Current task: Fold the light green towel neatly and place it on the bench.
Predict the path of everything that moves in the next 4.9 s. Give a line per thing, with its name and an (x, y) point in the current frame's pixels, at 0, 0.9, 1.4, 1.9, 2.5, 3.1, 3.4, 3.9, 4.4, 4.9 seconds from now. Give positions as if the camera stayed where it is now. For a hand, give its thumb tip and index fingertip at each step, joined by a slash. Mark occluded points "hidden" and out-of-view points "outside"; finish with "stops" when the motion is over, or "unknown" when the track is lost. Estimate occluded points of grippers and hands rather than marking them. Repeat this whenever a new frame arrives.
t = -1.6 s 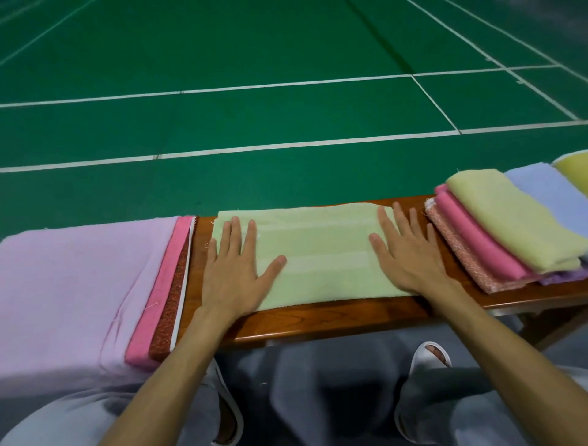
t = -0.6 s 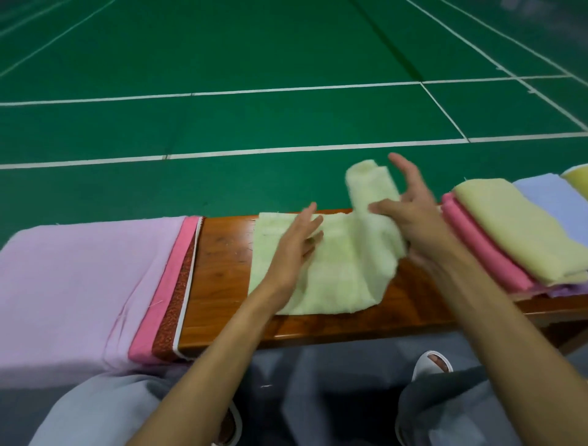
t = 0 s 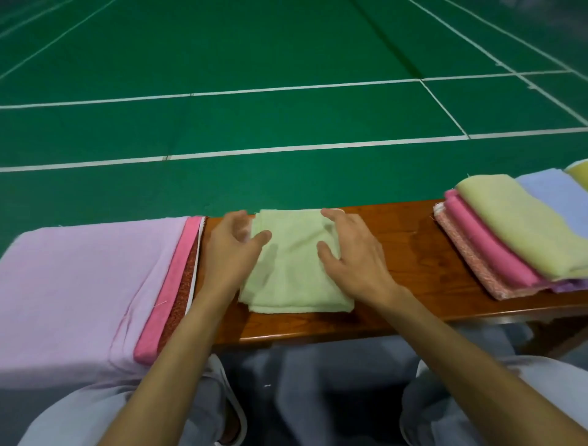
light green towel: (296, 261) (306, 259) (306, 262) (305, 284) (314, 257) (311, 260) (310, 259) (315, 257) (360, 224) outside
left hand: (267, 226)/(248, 211) (287, 251)/(271, 221) (312, 316)/(303, 256) (268, 304)/(277, 293) (269, 231)/(256, 237) (297, 263)/(275, 237) (274, 256)/(255, 249) (298, 256)/(276, 261) (318, 216)/(290, 183) (552, 145)/(581, 133)
right hand: (320, 241)/(324, 212) (333, 244)/(340, 211) (327, 327)/(329, 254) (353, 314)/(340, 300) (356, 230)/(365, 242) (336, 258)/(330, 226) (351, 246)/(348, 216) (336, 238)/(363, 254) (394, 215)/(408, 158) outside

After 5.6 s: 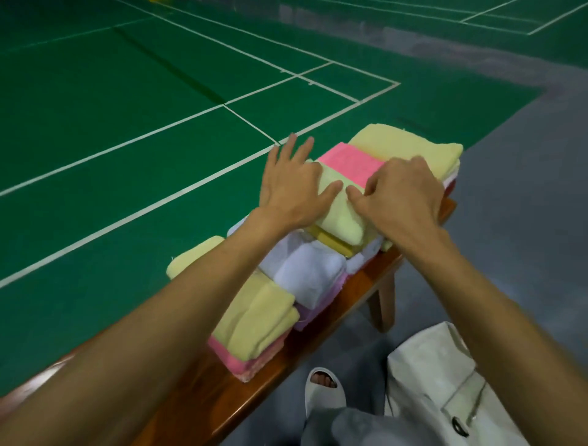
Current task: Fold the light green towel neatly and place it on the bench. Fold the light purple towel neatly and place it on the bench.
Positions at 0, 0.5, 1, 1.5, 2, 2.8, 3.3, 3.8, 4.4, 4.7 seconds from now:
light green towel: (338, 207) (338, 217) (314, 172) stops
left hand: (339, 182)/(322, 171) (346, 208)/(337, 176) (157, 313)/(157, 245) outside outside outside outside outside outside outside
right hand: (352, 183)/(371, 201) (337, 195)/(334, 167) (217, 294)/(227, 233) outside outside outside (110, 382)/(94, 348) (75, 404)/(70, 343) (130, 356)/(163, 335) (128, 348)/(164, 357)

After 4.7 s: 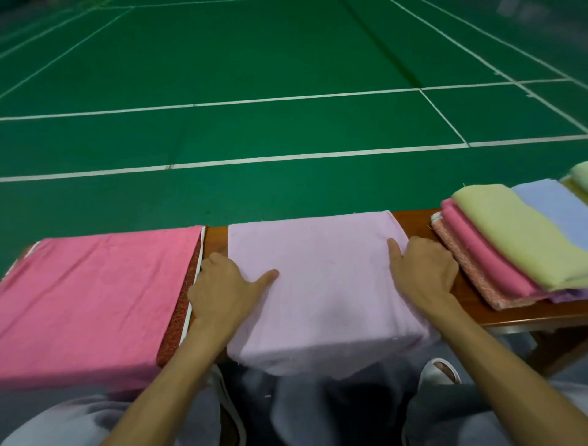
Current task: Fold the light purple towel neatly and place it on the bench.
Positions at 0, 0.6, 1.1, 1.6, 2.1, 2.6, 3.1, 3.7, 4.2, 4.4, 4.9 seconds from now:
light purple towel: (326, 290) (315, 290) (317, 290) (309, 228) (311, 267) (317, 289) (311, 289) (318, 288) (320, 288) (318, 286) (325, 255)
left hand: (274, 269)/(224, 271) (223, 269)/(219, 231) (220, 243)/(209, 235) (187, 146)/(191, 152) (204, 312)/(202, 313) (252, 242)/(246, 252) (280, 266)/(264, 232) (236, 262)/(209, 262) (230, 276)/(221, 252) (214, 266)/(217, 236) (200, 249)/(198, 237)
right hand: (394, 236)/(409, 257) (419, 224)/(407, 205) (429, 206)/(419, 202) (426, 136)/(431, 127) (435, 277)/(428, 279) (394, 245)/(397, 254) (333, 270)/(334, 234) (388, 250)/(404, 255) (391, 247)/(398, 223) (405, 256)/(396, 215) (450, 261)/(439, 239)

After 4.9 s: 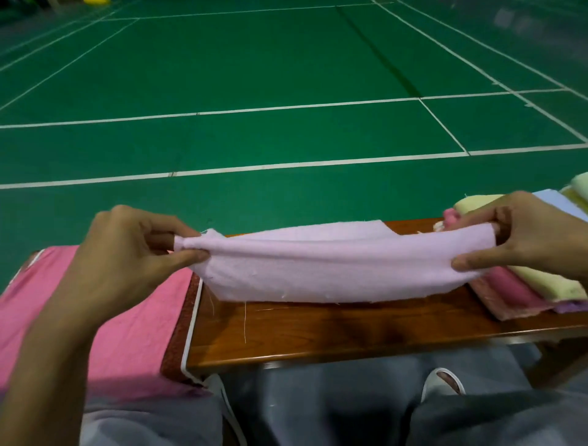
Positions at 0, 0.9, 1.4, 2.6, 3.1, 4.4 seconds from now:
light purple towel: (331, 265) (320, 277) (320, 286) (329, 287) (293, 293) (274, 290)
left hand: (206, 259)/(205, 247) (219, 318)/(230, 312) (307, 277)/(291, 239) (369, 291)/(349, 254) (256, 216)/(299, 229) (235, 306)/(202, 379)
right hand: (456, 272)/(445, 249) (432, 311)/(427, 297) (334, 279)/(335, 244) (405, 259)/(406, 257) (282, 277)/(259, 220) (283, 369)/(274, 308)

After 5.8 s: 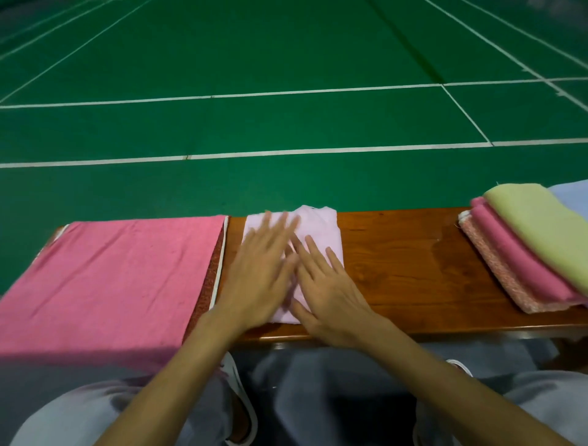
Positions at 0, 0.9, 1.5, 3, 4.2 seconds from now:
light purple towel: (294, 262) (321, 284) (322, 259) (332, 256) outside
left hand: (293, 252)/(293, 217) (291, 360)/(313, 289) (289, 239)/(289, 249) (317, 250)/(300, 241) outside/(585, 184)
right hand: (284, 290)/(287, 249) (365, 345)/(343, 294) (358, 239)/(364, 257) (348, 244)/(365, 244) outside

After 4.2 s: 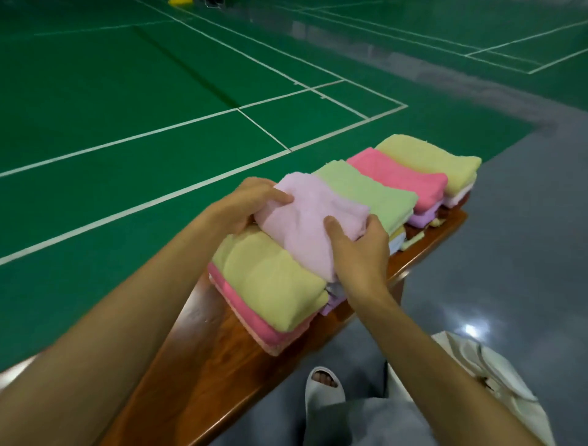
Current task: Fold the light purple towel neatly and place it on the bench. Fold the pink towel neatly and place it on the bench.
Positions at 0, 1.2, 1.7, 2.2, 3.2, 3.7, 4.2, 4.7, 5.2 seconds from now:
light purple towel: (311, 219) (288, 230) stops
left hand: (294, 204)/(287, 200) (208, 265)/(201, 204) outside outside outside outside outside outside outside
right hand: (328, 216)/(344, 214) (255, 254)/(273, 217) outside outside outside (145, 329)/(126, 347) (191, 295)/(195, 299) (96, 406)/(105, 346) (115, 381)/(129, 320)

